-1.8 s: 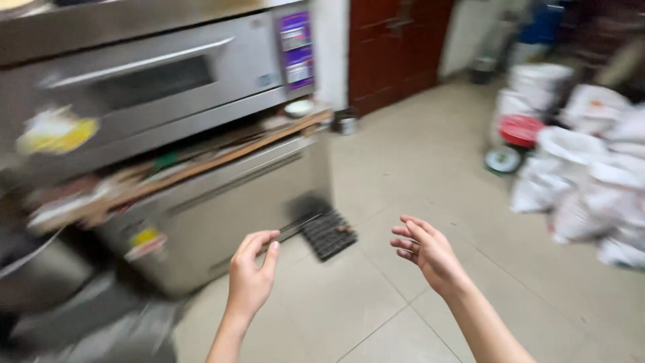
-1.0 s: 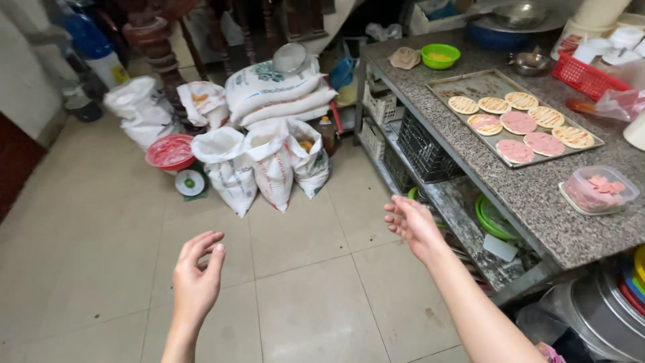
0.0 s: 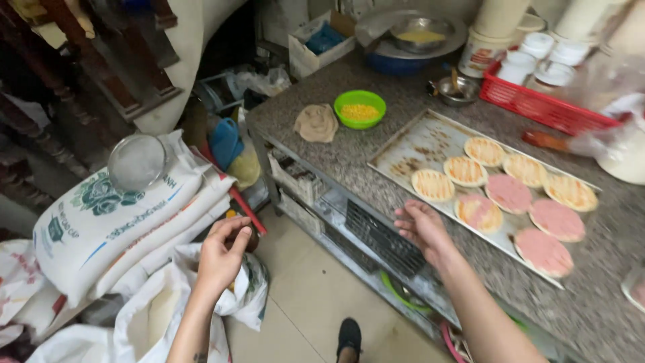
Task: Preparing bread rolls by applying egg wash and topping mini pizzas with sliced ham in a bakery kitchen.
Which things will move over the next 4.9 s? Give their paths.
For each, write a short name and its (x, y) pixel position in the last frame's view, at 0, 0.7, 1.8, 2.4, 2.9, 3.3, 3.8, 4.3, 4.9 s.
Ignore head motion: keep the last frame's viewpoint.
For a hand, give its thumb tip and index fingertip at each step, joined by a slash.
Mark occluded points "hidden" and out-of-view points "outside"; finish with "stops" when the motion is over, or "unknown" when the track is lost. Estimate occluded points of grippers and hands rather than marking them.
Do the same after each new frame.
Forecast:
left hand: (247, 228)/(249, 218) (258, 120)/(261, 117) (308, 105)/(315, 106) (330, 119)/(331, 108) (472, 168)/(481, 159) (570, 189)/(582, 186) (611, 201)/(622, 196) (622, 206)/(625, 198) outside
right hand: (408, 201)/(407, 200) (319, 130)/(318, 125) (323, 130)/(326, 130) (418, 160)/(422, 160) (572, 275)/(571, 271) outside outside outside outside

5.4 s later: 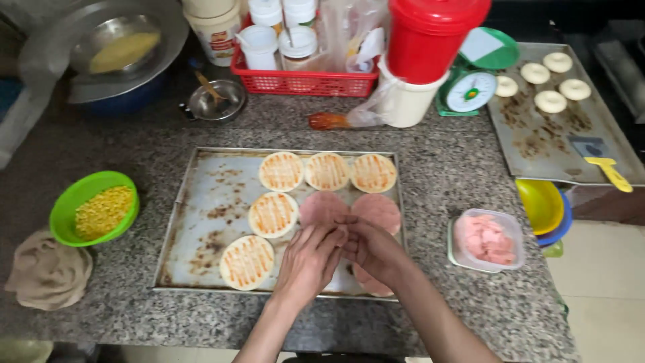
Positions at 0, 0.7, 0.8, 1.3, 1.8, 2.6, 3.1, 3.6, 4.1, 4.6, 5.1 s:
handful of pink ham slices: (346, 238) (292, 242) (291, 243) (295, 260) (302, 272) (319, 269) (320, 276) (315, 274) (301, 271) (310, 267) (320, 266)
left hand: (339, 250)/(344, 231) (280, 244)/(281, 234) (278, 245)/(282, 237) (286, 260)/(286, 256) (281, 267)/(283, 260) (272, 272)/(272, 274) (280, 269)/(276, 270) (282, 269)/(274, 273) (288, 267)/(288, 266) (275, 265)/(272, 270) (284, 279)/(279, 282)
right hand: (351, 225)/(338, 220) (302, 237)/(295, 227) (302, 239)/(296, 230) (304, 255)/(297, 248) (297, 256)/(293, 263) (316, 269)/(317, 258) (319, 277)/(320, 268) (311, 272)/(314, 267) (307, 271)/(308, 264) (309, 268)/(309, 264) (319, 265)/(322, 261)

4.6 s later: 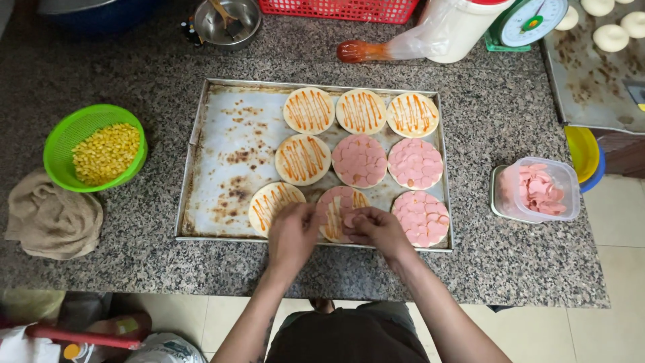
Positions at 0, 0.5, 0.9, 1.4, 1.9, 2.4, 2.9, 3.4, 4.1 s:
handful of pink ham slices: (353, 218) (363, 217) (356, 222) (348, 225) (365, 220) (366, 223) (359, 222) (346, 216) (366, 206)
left hand: (320, 216)/(315, 221) (324, 230)/(319, 232) (324, 229)/(315, 234) (344, 229)/(346, 221) (328, 228)/(324, 239) (332, 234)/(325, 237) (327, 219)/(320, 232) (340, 216)/(338, 211) (337, 201)/(329, 203)
right hand: (354, 219)/(350, 215) (364, 216)/(363, 212) (361, 218)/(359, 218) (350, 220)/(348, 222) (372, 211)/(367, 214) (372, 215)/(367, 218) (365, 214)/(360, 216) (347, 214)/(345, 210) (372, 205)/(368, 195)

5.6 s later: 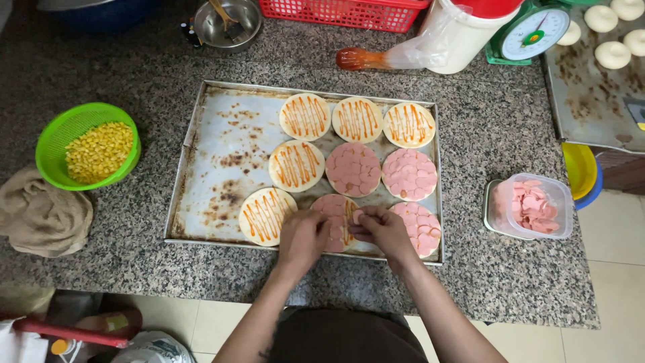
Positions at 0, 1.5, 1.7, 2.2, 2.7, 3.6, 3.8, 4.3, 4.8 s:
handful of pink ham slices: (358, 217) (350, 234) (352, 234) hidden hidden hidden hidden hidden hidden
handful of pink ham slices: hidden hidden hidden hidden hidden hidden hidden (565, 201) (504, 202)
left hand: (328, 224)/(326, 226) (329, 236)/(325, 236) (324, 233)/(321, 233) (325, 230)/(317, 237) (369, 212)/(358, 224) (487, 226)/(478, 231) (486, 227)/(478, 232) (490, 226)/(482, 233) (525, 213)/(519, 201)
right hand: (360, 218)/(358, 213) (357, 228)/(349, 227) (358, 229)/(350, 229) (361, 224)/(353, 226) (477, 208)/(467, 207) (543, 229)/(537, 215) (548, 227)/(547, 219) (574, 200)/(560, 190) (512, 193)/(493, 196)

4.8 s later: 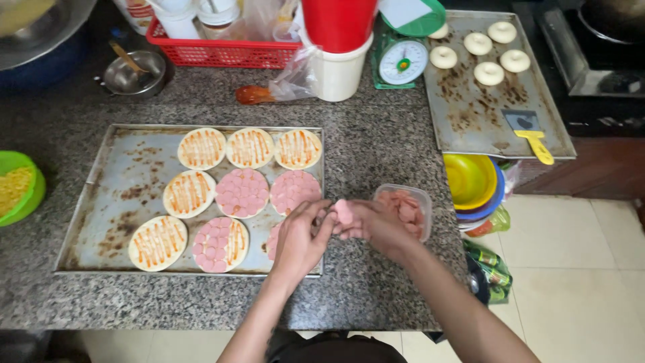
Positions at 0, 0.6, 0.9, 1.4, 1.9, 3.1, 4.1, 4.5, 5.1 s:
handful of pink ham slices: (345, 213) (247, 217) (220, 221) (224, 227) (227, 227) (194, 233) (196, 244) (206, 242) (202, 240)
left hand: (332, 220)/(332, 209) (223, 220)/(229, 221) (205, 227)/(207, 229) (167, 237)/(172, 241) (186, 238)/(188, 241) (178, 245)/(180, 243) (180, 249)/(177, 257) (189, 247)/(185, 254) (171, 249)/(165, 257)
right hand: (347, 203)/(340, 208) (257, 221)/(253, 216) (227, 227)/(230, 222) (221, 230)/(222, 223) (226, 233)/(225, 228) (205, 228)/(204, 236) (197, 240)/(197, 247) (205, 240)/(206, 246) (202, 235)/(203, 242)

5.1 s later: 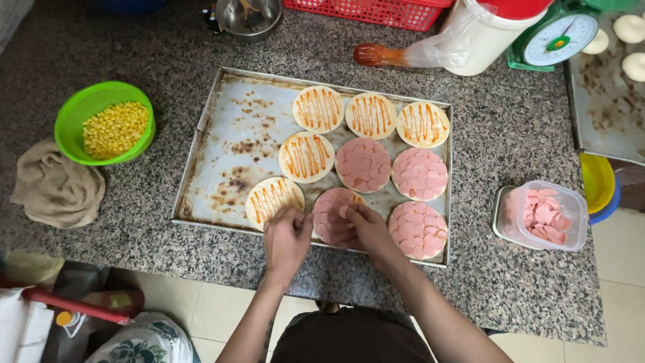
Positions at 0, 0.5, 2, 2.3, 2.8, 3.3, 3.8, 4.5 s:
handful of pink ham slices: (344, 213) (364, 214) hidden hidden hidden hidden hidden hidden
handful of pink ham slices: hidden hidden hidden hidden hidden hidden (581, 211) (435, 223)
left hand: (313, 218)/(305, 225) (366, 215)/(365, 207) (355, 197)/(358, 193) (359, 205)/(363, 199) (451, 201)/(453, 200) (486, 225)/(485, 221) (503, 223)/(502, 218) (441, 222)/(439, 218)
right hand: (348, 209)/(342, 215) (365, 215)/(361, 215) (404, 212)/(397, 212) (440, 210)/(431, 208) (571, 220)/(567, 212) (548, 231)/(551, 231) (579, 207)/(560, 200) (435, 198)/(425, 209)

